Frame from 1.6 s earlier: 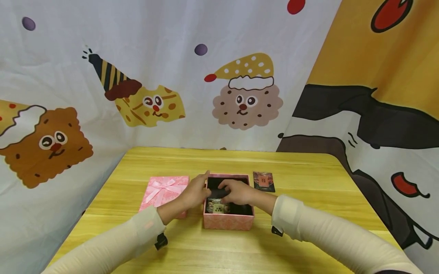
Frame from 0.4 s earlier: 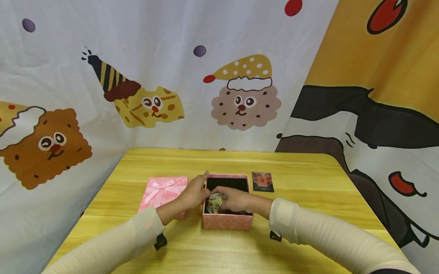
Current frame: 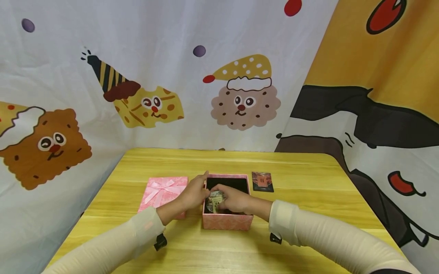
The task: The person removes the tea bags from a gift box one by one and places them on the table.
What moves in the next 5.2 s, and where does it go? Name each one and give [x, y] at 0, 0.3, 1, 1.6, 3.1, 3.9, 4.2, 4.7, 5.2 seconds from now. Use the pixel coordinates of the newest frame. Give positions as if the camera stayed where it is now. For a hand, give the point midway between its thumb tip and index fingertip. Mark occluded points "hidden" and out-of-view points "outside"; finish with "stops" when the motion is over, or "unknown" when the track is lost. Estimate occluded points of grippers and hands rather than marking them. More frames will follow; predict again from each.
tea bag with yellow label: [216, 202] [218, 201] [226, 193] [237, 187] [267, 183] [269, 196] [267, 201] [264, 206] [265, 206]
right hand: [214, 202] [214, 199] [221, 187] [233, 178] [268, 171] [272, 187] [270, 193] [268, 199] [269, 199]

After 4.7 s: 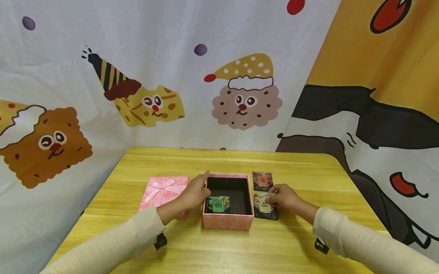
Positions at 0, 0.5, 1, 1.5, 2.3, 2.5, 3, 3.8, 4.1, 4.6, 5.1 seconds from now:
right hand: [269, 199] [270, 199] [268, 195] [265, 189] [258, 177] [255, 175] [247, 177] [234, 183] [229, 184] [223, 187] [220, 193]

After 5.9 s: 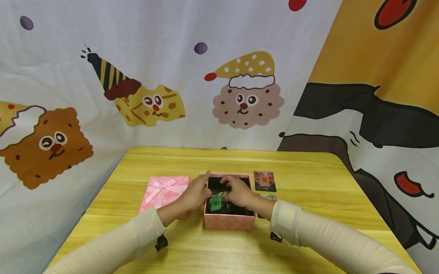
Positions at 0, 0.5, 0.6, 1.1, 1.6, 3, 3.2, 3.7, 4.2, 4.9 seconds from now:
tea bag with green label: [219, 203] [217, 204] [218, 204] [219, 203] [222, 200] [237, 190] [244, 190] [262, 193] [275, 197] [274, 220]
right hand: [222, 193] [220, 204] [221, 203] [218, 203] [217, 198] [230, 182] [236, 180] [254, 182] [270, 186] [271, 208]

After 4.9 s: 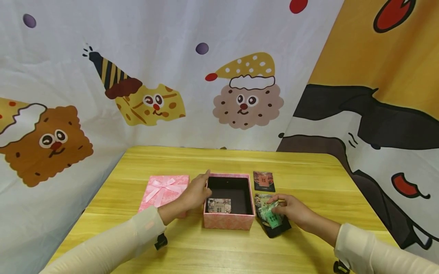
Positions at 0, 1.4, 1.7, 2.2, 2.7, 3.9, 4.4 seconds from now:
tea bag with green label: [274, 219] [269, 234] stops
right hand: [271, 208] [271, 214] [269, 210] [265, 204] [260, 197] [229, 191] [222, 192]

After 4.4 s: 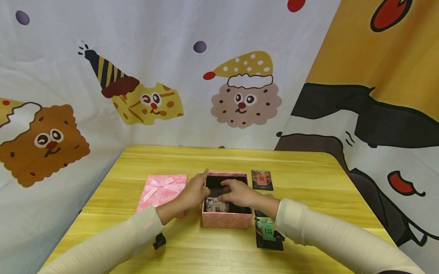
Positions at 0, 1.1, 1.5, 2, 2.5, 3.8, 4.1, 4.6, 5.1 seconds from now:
tea bag with beige label: [217, 205] [217, 204] [215, 204] [218, 198] [219, 196] [247, 176] [258, 171] [273, 170] [284, 171]
right hand: [220, 192] [218, 197] [216, 205] [217, 194] [217, 190] [246, 166] [258, 161] [273, 160] [285, 162]

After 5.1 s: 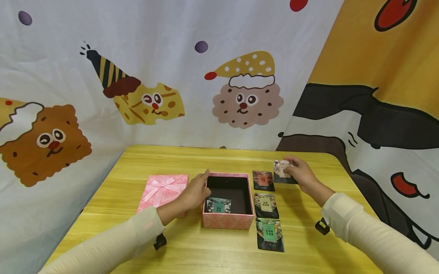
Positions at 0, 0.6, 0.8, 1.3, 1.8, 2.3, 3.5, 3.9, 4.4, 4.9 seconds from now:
tea bag with beige label: [285, 172] [289, 177] [289, 179] stops
right hand: [286, 163] [292, 170] [293, 171] [294, 173] [296, 174] [295, 172] [278, 172] [270, 172] [257, 171] [242, 175]

